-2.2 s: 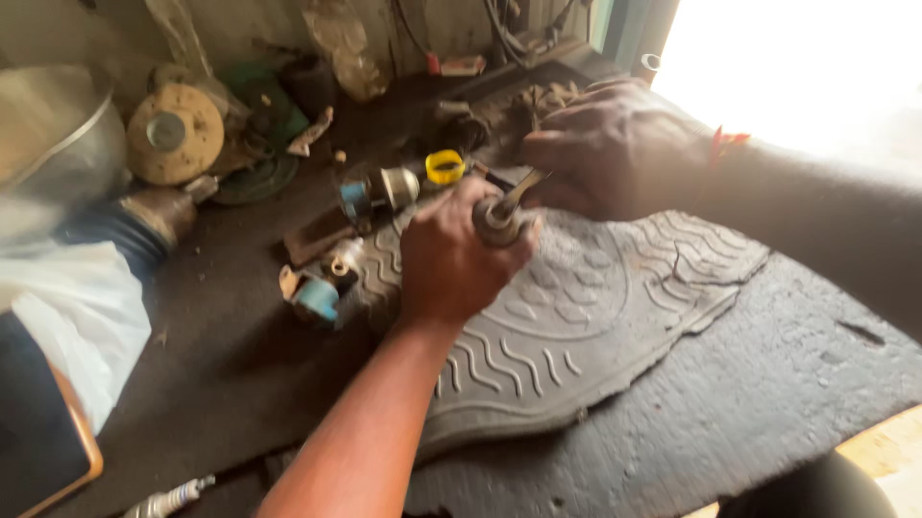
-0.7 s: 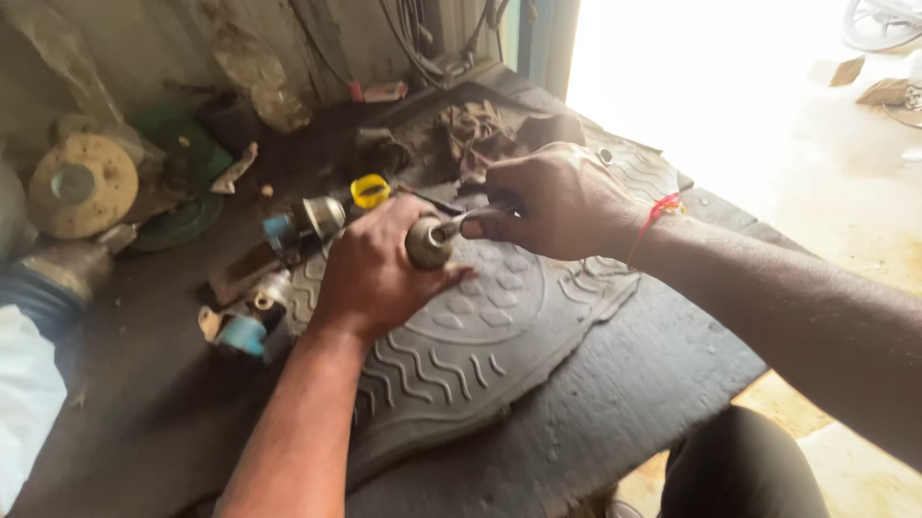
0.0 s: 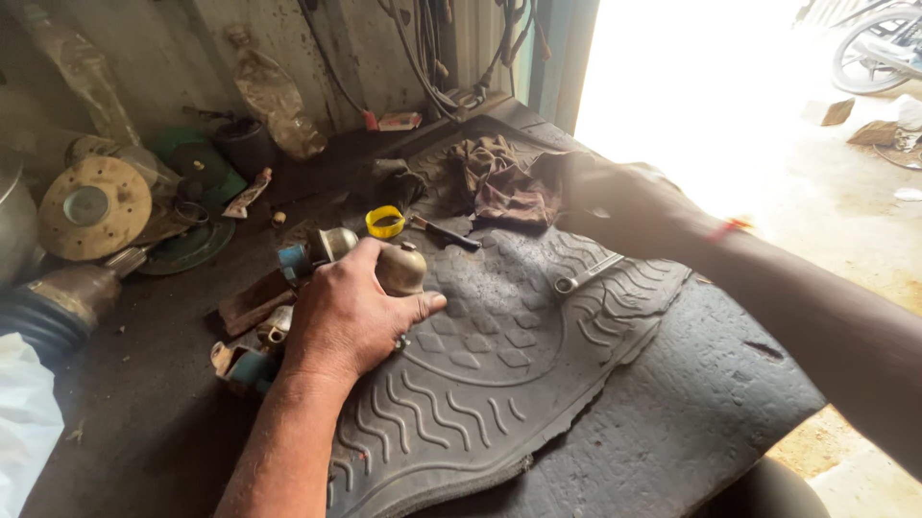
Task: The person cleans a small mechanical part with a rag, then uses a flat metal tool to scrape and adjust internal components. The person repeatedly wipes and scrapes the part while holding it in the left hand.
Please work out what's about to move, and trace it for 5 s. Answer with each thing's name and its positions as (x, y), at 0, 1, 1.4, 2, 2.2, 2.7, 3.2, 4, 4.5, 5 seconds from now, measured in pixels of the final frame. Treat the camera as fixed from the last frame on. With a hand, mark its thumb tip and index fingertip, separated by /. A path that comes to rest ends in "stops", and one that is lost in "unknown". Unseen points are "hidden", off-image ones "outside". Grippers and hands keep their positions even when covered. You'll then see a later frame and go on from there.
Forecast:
small metal valve assembly with domed cap: (399, 276) (373, 265) (438, 287) (427, 295) (420, 300) (416, 306) (412, 303) (433, 286) (439, 274) (459, 259)
dirty reddish-brown rag: (511, 193) (461, 320) (487, 169) (468, 339) (446, 213) hidden hidden (439, 374) (430, 371) (451, 363)
left hand: (441, 297)/(397, 264) (424, 259)/(384, 247) (450, 313)/(413, 245) (433, 301)/(418, 285) (408, 277)/(417, 282) (408, 271)/(417, 274) (407, 267)/(414, 278) (417, 232)/(420, 230) (353, 169)/(398, 201) (401, 170)/(443, 210)
right hand: (560, 221)/(573, 217) (507, 326)/(479, 318) (534, 157)/(546, 171) (499, 372)/(477, 366) (484, 232)/(472, 228) (469, 349)/(429, 310) (446, 321)/(407, 276) (466, 443)/(435, 415) (468, 398)/(439, 368) (459, 358)/(461, 336)

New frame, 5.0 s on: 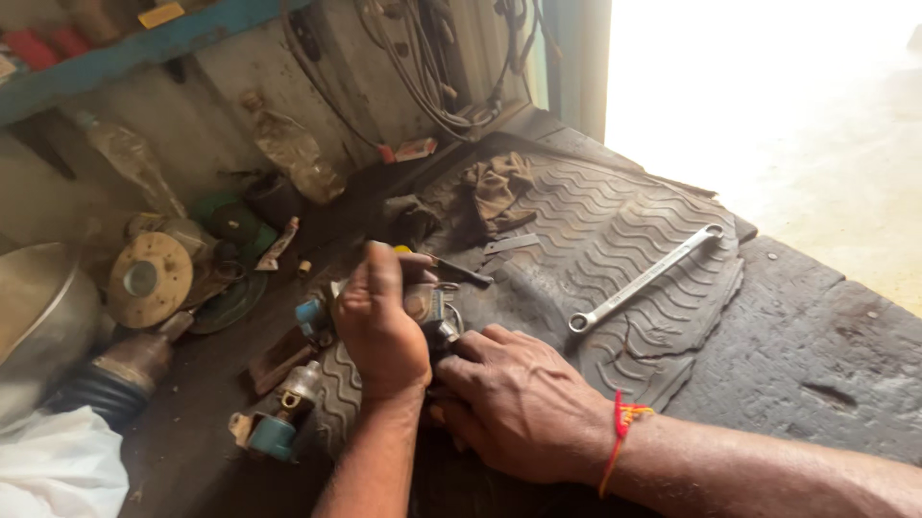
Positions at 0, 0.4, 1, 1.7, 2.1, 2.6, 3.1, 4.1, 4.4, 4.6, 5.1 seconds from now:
dirty reddish-brown rag: (449, 406) (466, 396) stops
flat metal scraper blade: (511, 243) (511, 243) (499, 236) (466, 292) (453, 301) (461, 283) (451, 302) (456, 320) (456, 288) (458, 309) (451, 302)
left hand: (356, 237)/(415, 260) (340, 230)/(399, 257) (367, 225)/(421, 253) (372, 228)/(421, 253) (364, 230)/(412, 255) (363, 232)/(406, 254) stops
right hand: (436, 418)/(442, 390) (532, 247)/(526, 243) (520, 240)/(526, 228) (477, 296)/(482, 286) (461, 300)/(466, 293) (470, 285)/(479, 281) (463, 303)/(465, 293) (456, 316)/(459, 318) (468, 290)/(474, 285) (468, 305)/(469, 300) (457, 293)/(458, 289)

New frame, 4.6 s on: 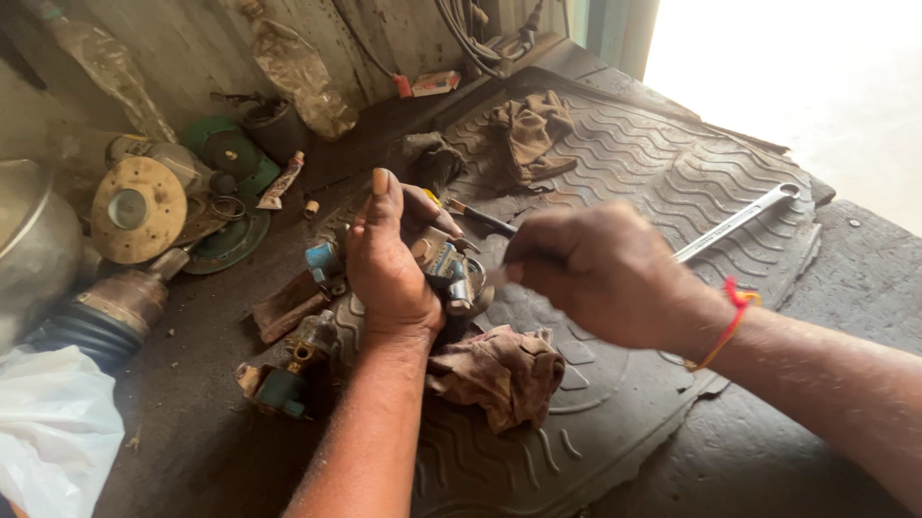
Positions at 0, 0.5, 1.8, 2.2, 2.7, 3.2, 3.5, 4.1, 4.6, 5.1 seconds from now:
flat metal scraper blade: (497, 276) (492, 267) (489, 296) (491, 265) (488, 265) (494, 276) (494, 280) (496, 258) (492, 258) (489, 245)
left hand: (373, 174)/(425, 205) (380, 175)/(430, 211) (379, 174)/(429, 213) (385, 175)/(436, 215) (384, 173)/(436, 218) (385, 174)/(437, 216) (384, 175)/(436, 220) (387, 174)/(437, 217) stops
right hand: (509, 272)/(508, 267) (499, 256)/(498, 252) (496, 290)/(501, 280) (495, 264)/(494, 255) (490, 264)/(478, 257) (502, 280)/(483, 274) (502, 281)/(483, 275) (503, 256)/(503, 260) (497, 255)/(483, 242) (499, 245)/(497, 232)

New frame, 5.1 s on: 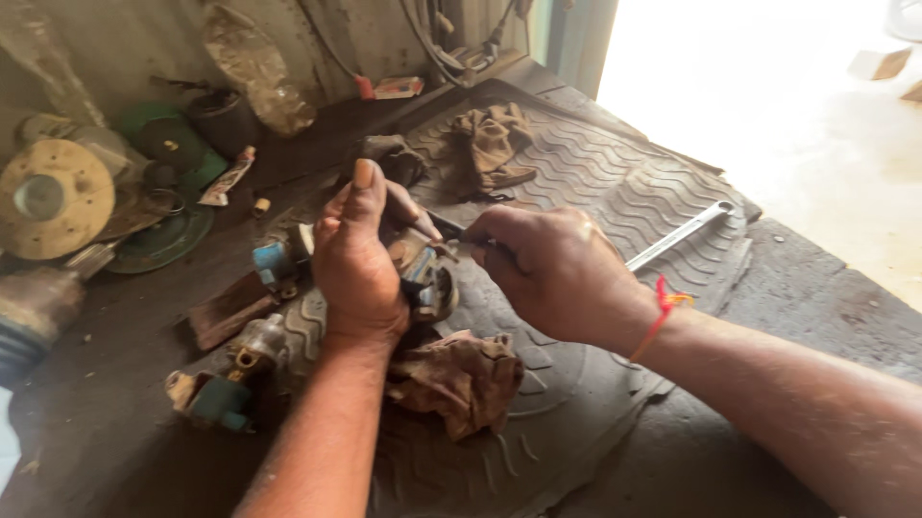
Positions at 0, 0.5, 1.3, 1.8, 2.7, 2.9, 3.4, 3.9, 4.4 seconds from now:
flat metal scraper blade: (461, 249) (481, 251) (450, 315) (462, 299) (462, 303) (478, 265) (473, 265) (459, 270) (452, 285)
left hand: (360, 166)/(408, 212) (365, 166)/(410, 216) (375, 167)/(428, 220) (373, 169)/(423, 219) (376, 162)/(424, 215) (375, 164)/(426, 216) (377, 163)/(423, 213) (370, 165)/(416, 209) (366, 165)/(415, 207)
right hand: (471, 249)/(469, 236) (495, 247)/(497, 239) (463, 304)/(453, 284) (486, 286)/(484, 272) (485, 293)/(473, 269) (483, 255)/(484, 240) (473, 261)/(479, 241) (471, 272)/(471, 252) (463, 288)/(456, 270)

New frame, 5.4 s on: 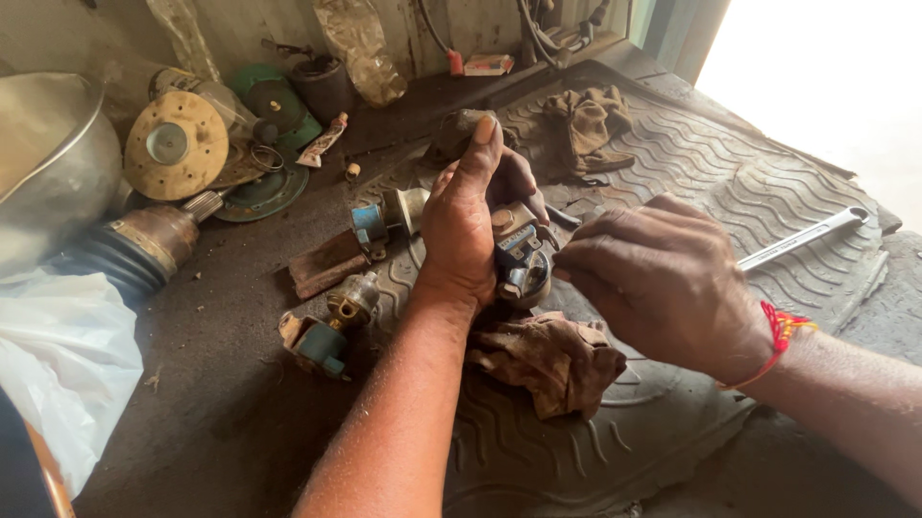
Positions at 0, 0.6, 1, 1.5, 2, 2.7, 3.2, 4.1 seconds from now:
flat metal scraper blade: (550, 265) (545, 270) (553, 246) (550, 254) (544, 273) (549, 263) (537, 292) (530, 289)
right hand: (564, 272)/(561, 263) (555, 273)/(554, 271) (564, 252)/(574, 242) (559, 263)/(563, 250) (552, 282)/(555, 276) (561, 266)/(565, 250) (553, 301)/(550, 289) (554, 300)/(545, 284)

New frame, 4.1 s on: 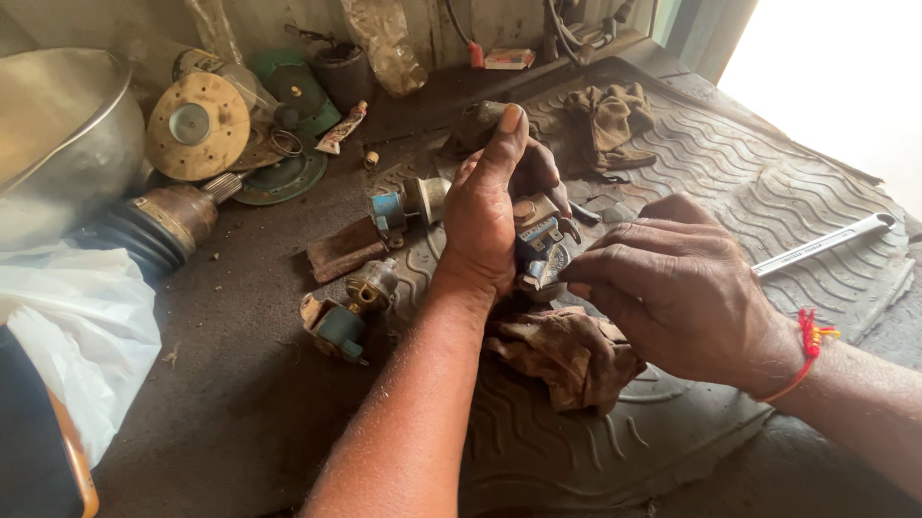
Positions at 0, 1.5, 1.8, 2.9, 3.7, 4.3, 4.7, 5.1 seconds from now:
small metal valve assembly with domed cap: (539, 245) (537, 248) (537, 245) (553, 223) (540, 240) (553, 244) (556, 246) (566, 241)
dirty reddish-brown rag: (566, 355) (566, 355) (566, 355) (603, 258) (632, 303) (590, 312) (641, 402) (628, 322)
flat metal scraper blade: (558, 282) (577, 248) (570, 259) (642, 198) (642, 198) (642, 198) (642, 198) hidden
left hand: (509, 113)/(544, 165) (504, 115)/(543, 164) (503, 115)/(539, 160) (530, 103)/(546, 168) (501, 103)/(529, 159) (517, 101)/(537, 165) (522, 99)/(542, 167) (529, 97)/(543, 168)
right hand: (580, 294)/(572, 278) (584, 253)/(585, 245) (584, 266)/(583, 255) (644, 223)/(630, 214) (632, 281)/(634, 267) (584, 279)/(564, 259) (632, 376)/(605, 382) (617, 243)/(603, 251)

